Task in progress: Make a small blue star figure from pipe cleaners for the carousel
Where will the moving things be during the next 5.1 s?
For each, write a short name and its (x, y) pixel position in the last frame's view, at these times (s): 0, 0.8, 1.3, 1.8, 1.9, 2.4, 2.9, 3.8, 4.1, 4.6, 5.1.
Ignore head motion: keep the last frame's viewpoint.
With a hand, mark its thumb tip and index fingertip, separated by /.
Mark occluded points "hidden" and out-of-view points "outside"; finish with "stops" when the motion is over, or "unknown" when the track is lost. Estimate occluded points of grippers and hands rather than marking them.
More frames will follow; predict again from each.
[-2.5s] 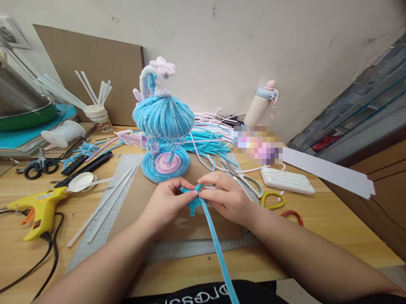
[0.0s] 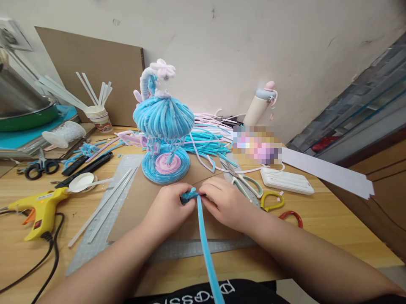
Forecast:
small blue pipe cleaner star: (190, 196) (192, 196) (195, 200) (192, 195) (194, 199) (200, 201) (196, 196) (194, 192) (184, 184) (200, 215) (191, 197)
blue pipe cleaner: (207, 252) (213, 157) (206, 166) (203, 165) (205, 161) (211, 164) (214, 167) (236, 199) (270, 192) (245, 209) (244, 192)
left hand: (194, 198)/(196, 203) (197, 200)/(200, 200) (198, 207)/(201, 208) (202, 200)/(199, 197) (204, 203)/(200, 200) (204, 195)/(201, 199) (205, 196)/(198, 198) (198, 189)/(196, 188) (189, 180)/(186, 180) (208, 206)/(199, 205) (197, 185)/(194, 189)
right hand: (203, 196)/(200, 199) (201, 194)/(206, 198) (201, 200)/(211, 204) (215, 187)/(213, 190) (209, 200)/(200, 196) (204, 191)/(204, 192) (202, 194)/(205, 195) (204, 192)/(199, 193) (217, 189)/(214, 192) (206, 196)/(203, 200) (214, 186)/(211, 190)

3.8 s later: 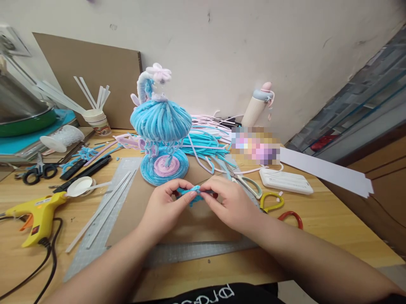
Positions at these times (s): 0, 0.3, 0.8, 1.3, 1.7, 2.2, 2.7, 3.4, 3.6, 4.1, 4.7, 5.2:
small blue pipe cleaner star: (192, 194) (182, 186) (198, 218) (190, 200) (196, 215) (194, 209) (196, 211) (196, 211) (196, 211) (196, 212) (197, 206) (204, 222)
blue pipe cleaner: (235, 201) (269, 193) (244, 210) (243, 194) (242, 175) (230, 176) stops
blue pipe cleaner: hidden hidden hidden hidden hidden hidden hidden hidden hidden hidden (268, 71) (201, 186)
blue pipe cleaner: hidden hidden hidden hidden hidden hidden hidden hidden hidden hidden (266, 64) (203, 190)
pale pink pipe cleaner: (198, 160) (198, 160) (198, 160) (198, 160) (198, 160) (198, 160) (198, 160) (198, 160) (198, 160) (195, 141) (263, 127) (209, 213)
left hand: (196, 192)/(195, 191) (187, 183)/(184, 182) (206, 208)/(198, 208) (195, 188)/(193, 191) (206, 201)/(200, 205) (202, 196)/(196, 198) (203, 198)/(197, 201) (205, 198)/(198, 200) (205, 198)/(198, 201) (204, 198)/(197, 201) (202, 196)/(202, 197) (215, 217)/(211, 216)
right hand: (202, 194)/(198, 195) (215, 191)/(212, 194) (205, 198)/(202, 202) (212, 188)/(210, 192) (221, 162)/(220, 163) (213, 144)/(209, 142) (215, 133)/(213, 131) (216, 127)/(213, 126) (201, 139)/(200, 138) (203, 125)/(201, 127) (271, 131)/(274, 139) (207, 223)/(217, 218)

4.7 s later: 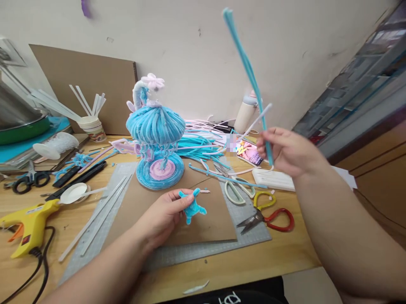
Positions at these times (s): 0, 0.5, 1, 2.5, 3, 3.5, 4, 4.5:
small blue pipe cleaner star: (192, 206) (200, 222) (200, 225) (197, 205) (195, 203) (195, 204) (198, 208) (198, 209)
blue pipe cleaner: (251, 80) (196, 187) (200, 209) (254, 215) (256, 217) stops
blue pipe cleaner: (249, 74) (198, 191) (219, 181) (219, 171) stops
pale pink pipe cleaner: (249, 129) (207, 212) stops
left hand: (197, 196)/(197, 197) (210, 216)/(207, 215) (211, 219)/(206, 220) (201, 200)/(198, 195) (200, 199)/(196, 195) (200, 199)/(196, 195) (203, 205)/(197, 201) (204, 206)/(198, 202)
right hand: (259, 133)/(261, 140) (203, 223)/(212, 218) (220, 197)/(223, 195) (212, 195)/(204, 197) (212, 193)/(210, 198) (207, 198)/(203, 198) (205, 203)/(205, 205) (203, 205)/(204, 210)

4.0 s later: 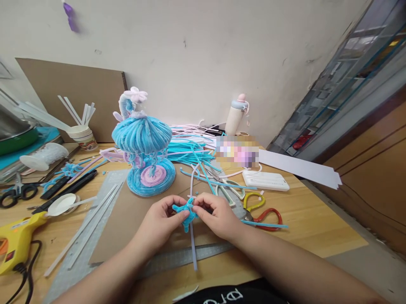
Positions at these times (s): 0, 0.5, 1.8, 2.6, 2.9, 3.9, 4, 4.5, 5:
small blue pipe cleaner star: (187, 214) (187, 215) (188, 218) (188, 214) (187, 211) (179, 207) (177, 207) (181, 214) (178, 211)
blue pipe cleaner: (240, 221) (241, 221) (239, 222) (238, 222) (237, 223) (232, 212) (228, 206) (224, 182) (214, 195)
left hand: (191, 210)/(187, 206) (192, 211)/(188, 208) (190, 209)/(187, 210) (193, 212)/(190, 207) (194, 212)/(192, 207) (186, 203)/(184, 204) (186, 203)/(184, 203) (191, 214)/(191, 215) (187, 209)/(187, 209)
right hand: (193, 208)/(194, 210) (192, 210)/(193, 214) (199, 209)/(200, 213) (194, 214)/(194, 215) (194, 209)/(196, 212) (193, 211)/(190, 215) (191, 211)/(191, 215) (197, 210)/(197, 212) (187, 201)/(186, 202)

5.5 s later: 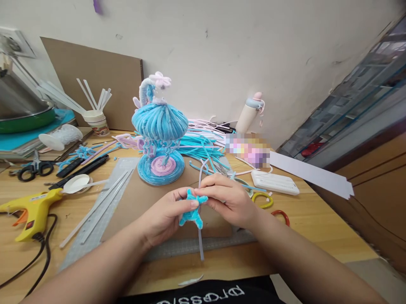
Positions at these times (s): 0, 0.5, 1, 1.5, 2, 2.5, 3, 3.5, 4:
small blue pipe cleaner star: (192, 209) (194, 211) (194, 204) (190, 196) (186, 193) (187, 192) (190, 196) (191, 195) (194, 214)
blue pipe cleaner: (228, 203) (232, 208) (233, 207) (227, 200) (235, 197) (238, 206) (238, 203) (239, 204) (232, 204)
left hand: (202, 202)/(201, 199) (203, 205)/(200, 202) (200, 199)/(198, 197) (196, 194)/(194, 195) (190, 186)/(188, 188) (189, 183)/(184, 186) (195, 190)/(193, 195) (194, 189)/(192, 191) (203, 209)/(199, 213)
right hand: (205, 201)/(193, 197) (208, 204)/(197, 199) (204, 199)/(209, 213) (198, 195)/(202, 206) (199, 195)/(201, 204) (195, 189)/(198, 198) (197, 188)/(202, 197) (197, 189)/(199, 198) (199, 203)/(203, 209)

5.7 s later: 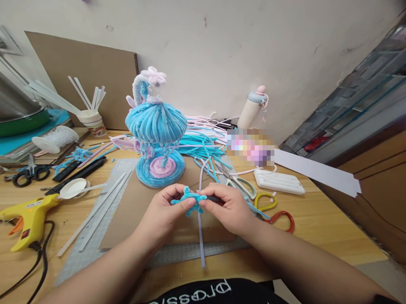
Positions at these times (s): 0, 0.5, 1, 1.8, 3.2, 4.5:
small blue pipe cleaner star: (190, 201) (191, 203) (188, 204) (196, 221) (190, 208) (194, 202)
blue pipe cleaner: (242, 203) (242, 203) (244, 199) (233, 217) (233, 207) (235, 205)
left hand: (196, 199)/(192, 197) (199, 200)/(195, 200) (195, 197)/(190, 201) (206, 221)/(201, 220) (196, 196)/(192, 196) (193, 191)/(191, 194)
right hand: (198, 201)/(195, 200) (199, 200)/(201, 205) (201, 205)/(205, 212) (200, 216)/(204, 214) (197, 210)/(197, 204) (202, 195)/(204, 198)

